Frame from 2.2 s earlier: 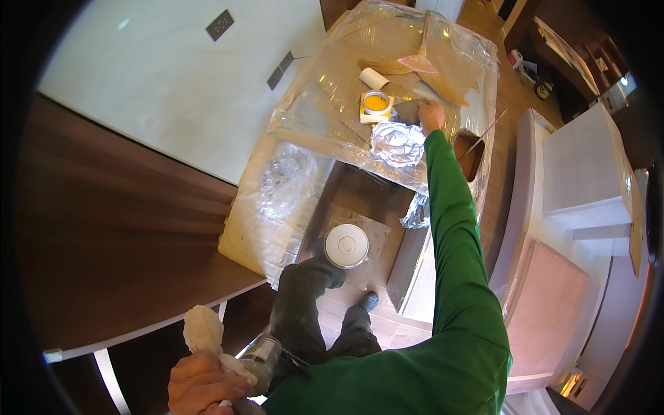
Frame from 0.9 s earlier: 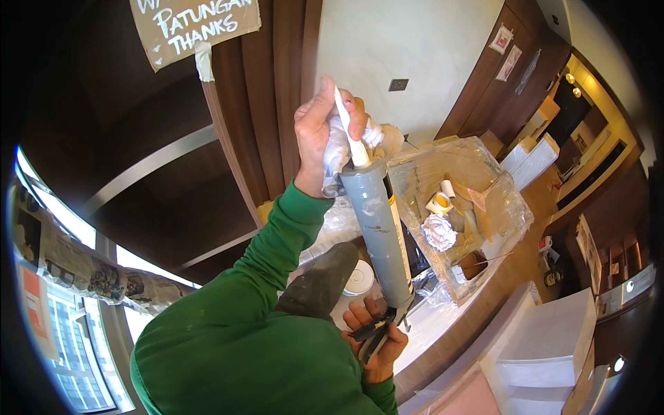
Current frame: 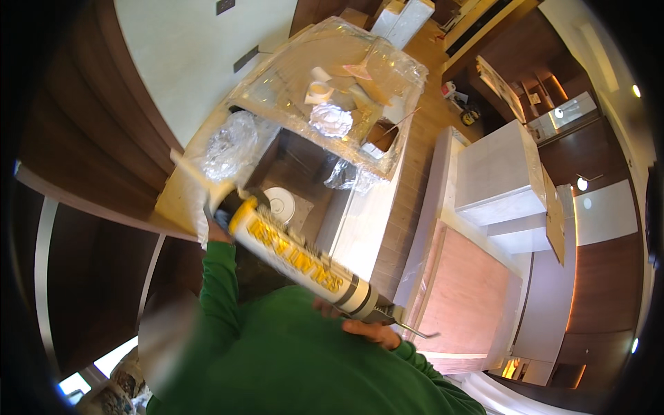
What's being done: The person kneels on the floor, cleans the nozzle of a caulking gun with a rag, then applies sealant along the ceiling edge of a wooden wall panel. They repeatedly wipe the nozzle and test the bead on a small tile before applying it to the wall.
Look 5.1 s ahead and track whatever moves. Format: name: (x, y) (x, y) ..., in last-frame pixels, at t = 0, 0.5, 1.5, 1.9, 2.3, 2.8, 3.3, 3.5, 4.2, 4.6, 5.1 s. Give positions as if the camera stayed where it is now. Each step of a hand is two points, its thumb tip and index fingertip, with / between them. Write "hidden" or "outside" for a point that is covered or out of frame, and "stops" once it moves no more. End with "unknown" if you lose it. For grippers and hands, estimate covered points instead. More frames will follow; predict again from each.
caulking gun with sealant cartridge: (301, 261) (325, 269) (329, 272) (329, 271) (328, 272) (332, 274) (331, 270) (332, 268) (332, 250) (326, 225) (334, 228)
stained beige rag: (220, 197) (232, 225) (246, 232) stops
left hand: (210, 195)/(224, 192) (213, 197)/(233, 199) (222, 222)/(215, 223) (288, 223)/(294, 233) (289, 227)/(294, 234) (291, 235)/(298, 240) (294, 232)/(300, 237) (294, 232)/(301, 237) (287, 211)/(302, 216) (281, 174)/(287, 180) (333, 195)/(317, 187)
right hand: (341, 320)/(332, 300) (354, 319)/(354, 316) (356, 321)/(359, 320) (359, 331)/(359, 319) (353, 330)/(355, 324) (357, 331)/(363, 328) (357, 324)/(360, 322) (359, 322)/(361, 324) (368, 301)/(356, 292) (424, 286)/(404, 263) (376, 259)/(367, 261)

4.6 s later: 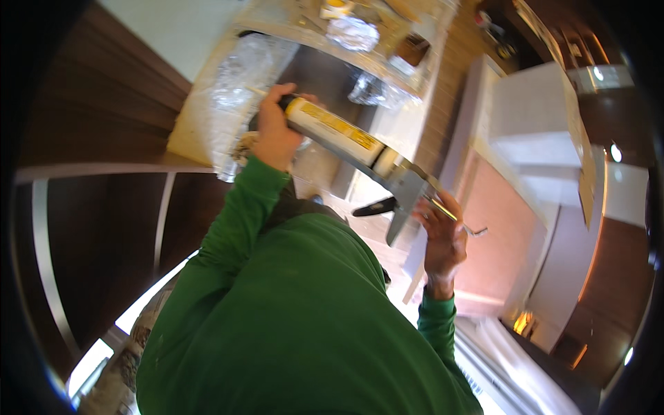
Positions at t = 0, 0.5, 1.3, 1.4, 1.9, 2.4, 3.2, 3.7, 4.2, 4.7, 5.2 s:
caulking gun with sealant cartridge: (348, 142) (356, 144) (366, 168) (374, 171) (375, 177) (367, 169) (399, 168) (407, 191) (349, 145) (393, 185) (350, 158)
left hand: (292, 86)/(300, 92) (354, 104)/(334, 95) (390, 139)/(379, 113) (396, 142)/(386, 113) (352, 40)/(372, 87) (349, 74)/(323, 104) (419, 125)/(434, 117) (448, 190)/(462, 182) (417, 220)/(435, 216) (373, 189)/(381, 169) (369, 169)/(366, 146)
right hand: (459, 222)/(438, 191) (405, 183)/(395, 184) (377, 187)/(384, 130) (369, 189)/(376, 137) (369, 200)/(354, 166) (363, 192)/(352, 164) (385, 194)/(373, 168) (372, 179)/(373, 156) (368, 169)/(369, 155) (349, 187)/(358, 161) (331, 187)/(333, 149)

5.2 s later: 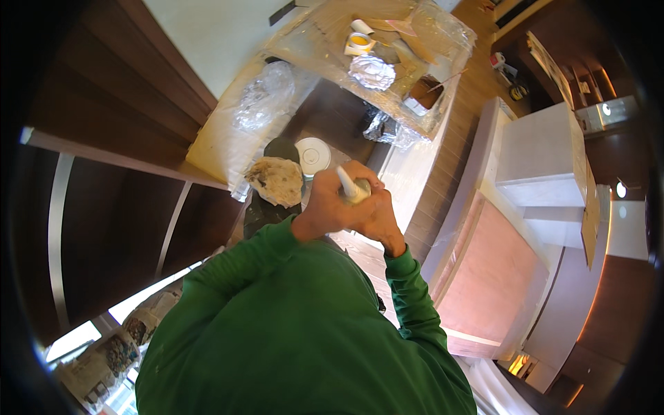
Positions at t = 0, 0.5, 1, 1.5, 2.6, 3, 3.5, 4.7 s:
caulking gun with sealant cartridge: (358, 191) (219, 221) (175, 216) (220, 192) (218, 195) (214, 203) (221, 202) (262, 228)
square metal scraper blade: (406, 73) (406, 73) (406, 73) (406, 73) (398, 64) (408, 49) (387, 254) (396, 219)
left hand: (374, 201)/(373, 180) (114, 206)/(144, 161) (177, 195)/(175, 188) (218, 205)/(216, 205) (223, 212)/(221, 212) (228, 211)/(222, 208) (242, 198)/(235, 200) (333, 212)/(311, 198)
right hand: (338, 216)/(344, 181) (401, 160)/(393, 157) (327, 163)/(324, 165) (387, 72)/(391, 75) (393, 66)/(397, 73) (413, 53)/(414, 54) (394, 258)/(386, 261) (394, 195)/(390, 185)

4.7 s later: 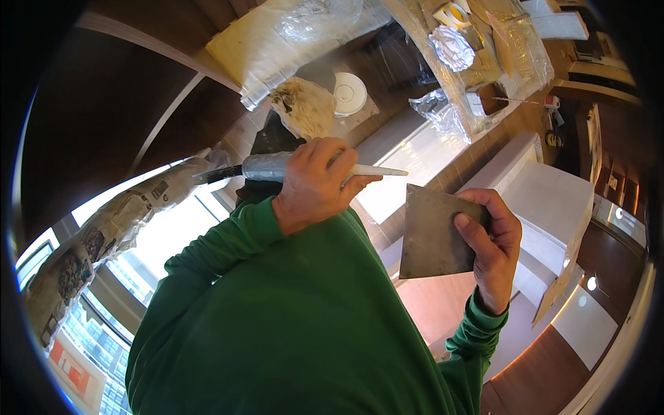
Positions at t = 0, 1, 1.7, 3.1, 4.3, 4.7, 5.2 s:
caulking gun with sealant cartridge: (280, 168) (292, 168) (297, 178) (290, 160) (182, 89) (203, 17) (293, 55)
square metal scraper blade: (442, 232) (454, 235) (447, 239) (422, 211) (416, 192) (414, 177) (414, 179)
left hand: (371, 183)/(355, 157) (369, 188)/(369, 165) (367, 206)/(366, 191) (380, 175)/(364, 163) unknown
right hand: (460, 215)/(459, 200) (471, 212)/(465, 204) (456, 211)/(450, 200) (439, 206)/(431, 190) (431, 185)/(420, 170) (427, 170)/(415, 157) (426, 166)/(416, 153)

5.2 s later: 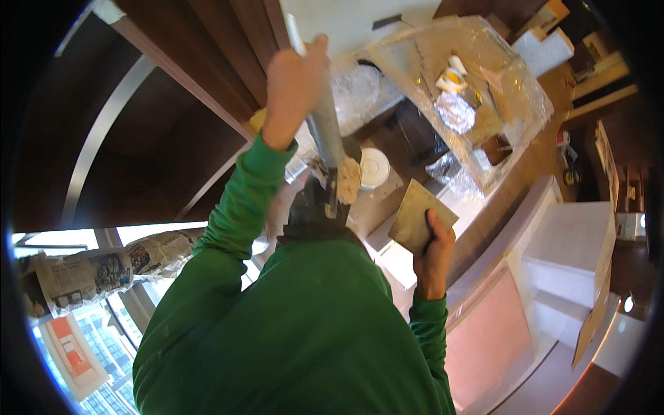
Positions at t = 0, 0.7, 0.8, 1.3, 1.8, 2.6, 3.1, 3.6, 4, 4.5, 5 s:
caulking gun with sealant cartridge: (325, 130) (326, 156) (322, 162) (316, 174) (325, 195) (340, 212) (339, 217) (337, 218) (347, 219) (336, 217) (346, 212)
square metal scraper blade: (420, 218) (379, 143) (361, 140) (358, 124) (488, 159) (498, 127) (498, 121) (490, 125) (496, 133) (470, 90) (485, 117)
left hand: (321, 37)/(321, 69) (364, 78)/(356, 97) (367, 91)/(360, 94) (379, 127)/(364, 112) (383, 101)/(364, 124) (420, 143)/(414, 130) (418, 146)/(411, 136) (420, 149)/(409, 140) (428, 147)/(414, 135) (426, 146)/(413, 140) (421, 127)/(417, 111)
right hand: (432, 211)/(425, 203) (390, 111)/(378, 100) (368, 98)/(358, 95) (383, 75)/(390, 70) (495, 116)/(492, 98) (489, 85)/(478, 58) (484, 83)/(485, 57) (471, 87)/(469, 56) (491, 85)/(494, 62) (455, 84)/(454, 48) (474, 66)/(460, 43)

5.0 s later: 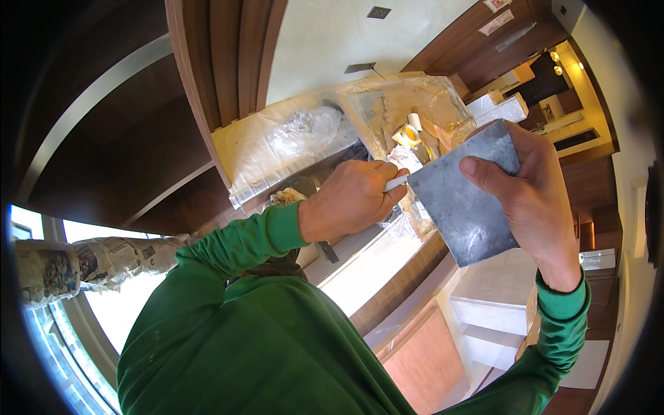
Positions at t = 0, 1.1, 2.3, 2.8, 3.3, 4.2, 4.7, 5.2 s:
caulking gun with sealant cartridge: (327, 249) (311, 241) (319, 238) (321, 243) (312, 248) (338, 225) (342, 246) (348, 259)
square metal scraper blade: (467, 195) (443, 212) (450, 205) (447, 201) (368, 199) (378, 289) (377, 289) (402, 296)
left hand: (403, 187)/(399, 172) (395, 182)/(379, 187) (388, 179)/(372, 190) (388, 183)/(377, 187) (398, 210)/(393, 201) (368, 191)/(352, 211) (380, 209)/(355, 228) (389, 222)/(361, 234)
right hand: (470, 162)/(463, 141) (463, 226)/(456, 214) (463, 169)/(453, 155) (454, 166)/(448, 156) (425, 191)/(407, 179) (399, 258)/(388, 249) (392, 246)/(374, 240) (407, 253)/(391, 253)

